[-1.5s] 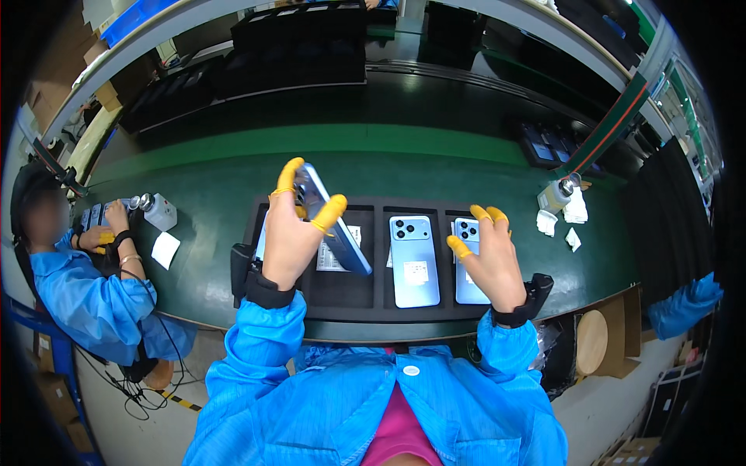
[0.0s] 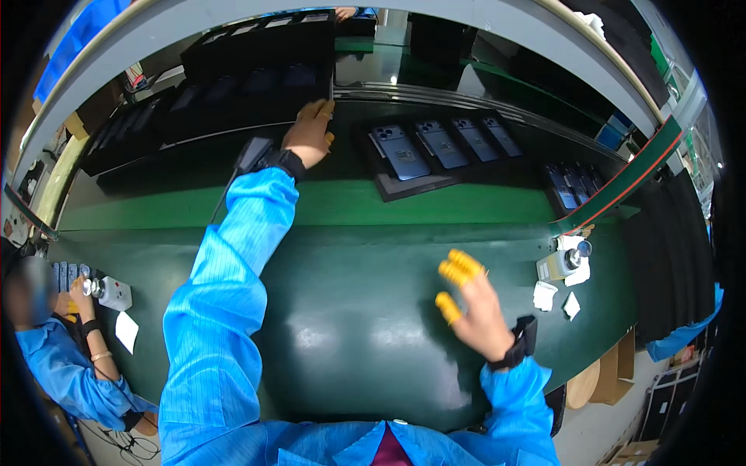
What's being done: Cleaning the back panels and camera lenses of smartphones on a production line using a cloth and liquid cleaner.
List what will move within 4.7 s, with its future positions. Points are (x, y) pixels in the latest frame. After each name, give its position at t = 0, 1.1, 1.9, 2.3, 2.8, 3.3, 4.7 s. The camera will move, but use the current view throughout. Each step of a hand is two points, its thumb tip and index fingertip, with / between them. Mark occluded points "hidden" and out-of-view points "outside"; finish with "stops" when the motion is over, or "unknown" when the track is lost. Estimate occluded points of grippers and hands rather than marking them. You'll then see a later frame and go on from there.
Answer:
black foam tray: (247, 93) (241, 100) (310, 329) (341, 316) (354, 341) (361, 329) (367, 364)
light blue smartphone: (186, 96) (181, 99) (184, 354) (227, 291) (240, 353) (244, 337) (241, 388)
light blue smartphone: (220, 87) (212, 93) (275, 331) (303, 293) (323, 324) (327, 315) (323, 350)
light blue smartphone: (259, 80) (248, 90) (366, 334) (382, 313) (407, 322) (409, 317) (414, 349)
light blue smartphone: (300, 77) (287, 87) (444, 351) (454, 342) (474, 332) (478, 327) (493, 370)
left hand: (329, 136)/(330, 102) (303, 123)/(317, 109) (448, 399)/(484, 367) (211, 247)/(197, 237) (212, 328)/(198, 324) (213, 281)/(206, 259) (191, 310)/(191, 271)
right hand: (442, 300)/(446, 270) (450, 323)/(450, 304) (511, 289)/(518, 274) (482, 334)/(497, 314) (504, 305)/(515, 279) (499, 285)/(511, 262) (519, 323)/(527, 296)

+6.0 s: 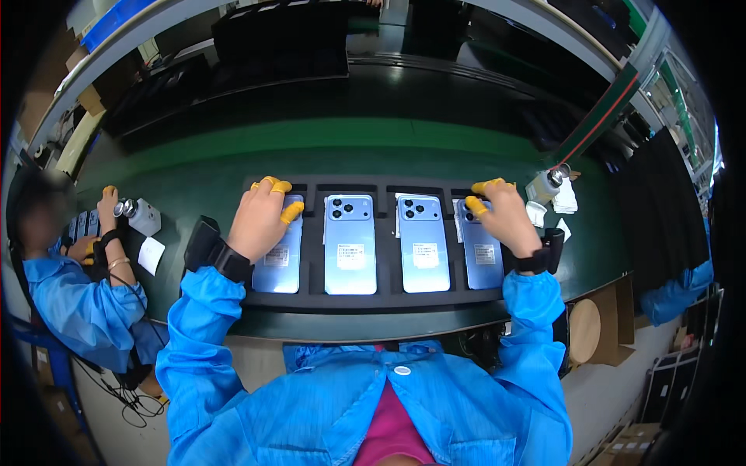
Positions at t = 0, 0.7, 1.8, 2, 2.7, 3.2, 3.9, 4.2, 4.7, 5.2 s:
light blue smartphone: (277, 245) (278, 204) stops
light blue smartphone: (350, 245) (351, 239) (352, 204) stops
light blue smartphone: (423, 243) (424, 241) (420, 201) stops
light blue smartphone: (481, 243) (477, 209) stops
clear protective films: hidden hidden hidden hidden hidden hidden (540, 181) (416, 211) (437, 183) (361, 202)
left hand: (290, 205)/(282, 188) (363, 193)/(354, 183) (363, 149)/(349, 126) (383, 189)/(402, 170) (429, 259)/(441, 248) (431, 254)/(441, 242) (457, 301)/(472, 256) (422, 362)/(459, 323) (407, 293)/(417, 255) (398, 334)/(415, 289)
right hand: (476, 205)/(483, 190) (410, 198)/(418, 185) (453, 179)/(462, 162) (458, 248)/(466, 235) (468, 263)/(462, 247) (465, 256)/(461, 247) (558, 136)/(551, 133) (407, 241)/(412, 220) (418, 222)/(416, 217) (341, 238)/(342, 219)

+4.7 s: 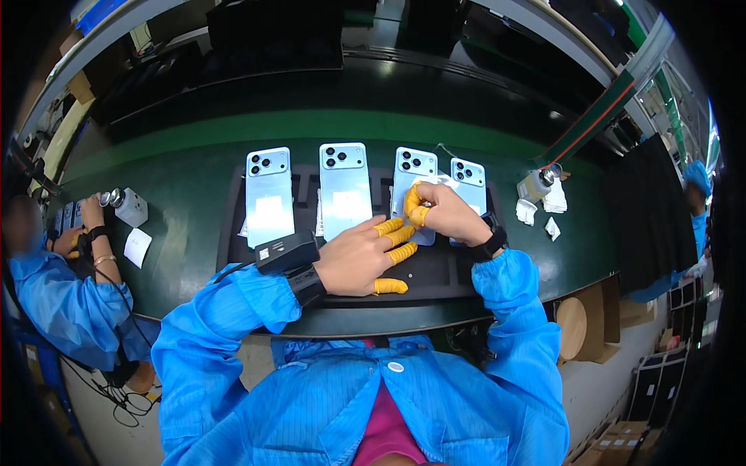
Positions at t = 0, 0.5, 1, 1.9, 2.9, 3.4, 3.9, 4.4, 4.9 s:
clear protective films: (434, 177) (355, 195) (363, 189) (288, 175) (639, 187) (518, 339) (515, 323) stops
white cleaning cloth: (526, 212) (526, 212) (526, 212) (526, 212) (526, 212) (526, 212) (526, 212) (524, 212) (549, 205)
left hand: (401, 287)/(411, 249) (394, 330)/(411, 283) (329, 314)/(335, 283) (340, 345)/(353, 298) (294, 285)/(280, 238) (282, 262)/(268, 227) (307, 298)/(299, 249) (241, 264)/(218, 221) (188, 130)/(174, 82)
right hand: (413, 216)/(410, 211) (335, 231)/(336, 211) (336, 246)/(333, 223) (260, 233)/(265, 213) (671, 253)/(668, 228) (548, 331)/(547, 336) (559, 320)/(563, 322) (527, 227)/(522, 212) (554, 212)/(550, 200)

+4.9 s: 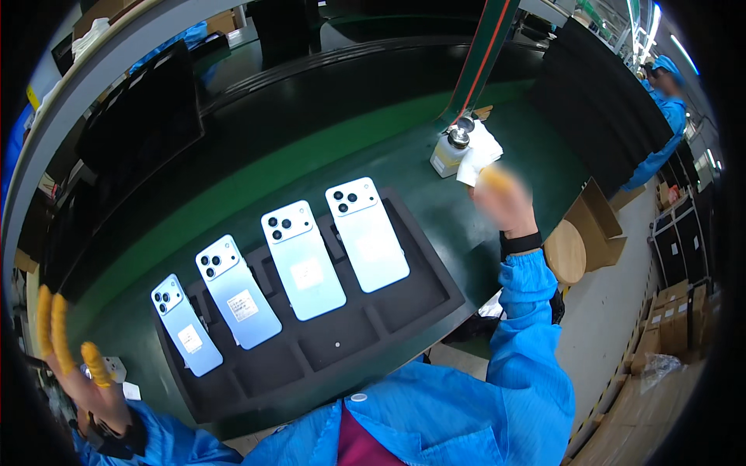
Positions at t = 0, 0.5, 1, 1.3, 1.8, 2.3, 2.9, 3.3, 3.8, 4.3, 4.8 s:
white cleaning cloth: (472, 170) (454, 136) (457, 167) (453, 170) (337, 189) (329, 209) (345, 197) (283, 220) (267, 236) (298, 224) (207, 265)
left hand: (89, 342)/(58, 307) (290, 267)/(282, 209) (361, 316)/(369, 280) (362, 316)/(369, 284) (374, 329)/(382, 290) (376, 326)/(383, 289) (381, 323)/(385, 285) (336, 336)/(341, 296) (313, 339)/(330, 310) (311, 336)/(336, 304) (269, 355)/(280, 322)
right hand: (485, 170)/(475, 157) (471, 154)/(467, 148) (480, 176)/(474, 168) (478, 177)/(471, 166) (383, 198)/(372, 190) (387, 224)/(363, 216) (397, 210)/(388, 209) (333, 227)/(326, 223) (317, 259)/(307, 253) (349, 235)/(341, 234) (235, 269)/(228, 269)

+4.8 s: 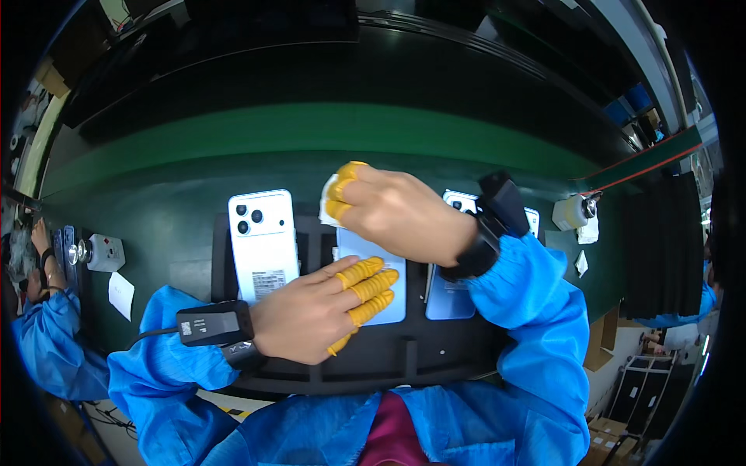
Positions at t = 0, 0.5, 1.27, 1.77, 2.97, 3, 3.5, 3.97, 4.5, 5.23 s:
white cleaning cloth: (333, 200) (347, 224) (297, 225) (288, 223) (577, 249) (568, 250) (553, 264) stops
white cleaning cloth: hidden hidden hidden hidden hidden hidden hidden (664, 67) (549, 240) (584, 204)
left hand: (345, 328)/(377, 299) (340, 333)/(370, 304) (313, 331)/(335, 293) (290, 338)/(297, 298) (257, 311)/(279, 280) (257, 312)/(277, 281) (130, 304)/(114, 257) (124, 291)/(112, 237) (411, 259)/(437, 224) (451, 332)/(469, 304)
right hand: (362, 220)/(353, 216) (386, 253)/(378, 247) (333, 217)/(313, 216) (311, 242)/(294, 235) (579, 265)/(585, 241) (567, 271)/(573, 243) unknown

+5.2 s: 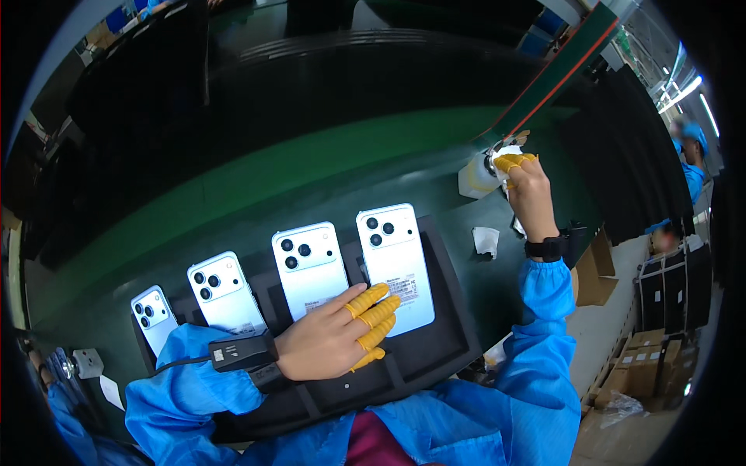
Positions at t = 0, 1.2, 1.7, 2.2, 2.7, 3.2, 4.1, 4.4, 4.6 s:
white cleaning cloth: (506, 158) (403, 253) (387, 254) (400, 242) (422, 209) (293, 247) (330, 278) (221, 279) (222, 270)
left hand: (377, 355)/(386, 322) (375, 356)/(394, 325) (375, 359)/(390, 336) (377, 359)/(393, 331) (380, 357)/(394, 328) (327, 375)/(337, 340) (312, 370)/(338, 336) (265, 386)/(281, 351) (270, 386)/(282, 353)
right hand: (512, 177)/(506, 171) (423, 270)/(408, 248) (407, 279)/(399, 265) (418, 262)/(402, 237) (441, 229)/(433, 214) (332, 270)/(309, 256) (361, 290)/(327, 275) (258, 290)/(231, 280) (252, 292)/(230, 283)

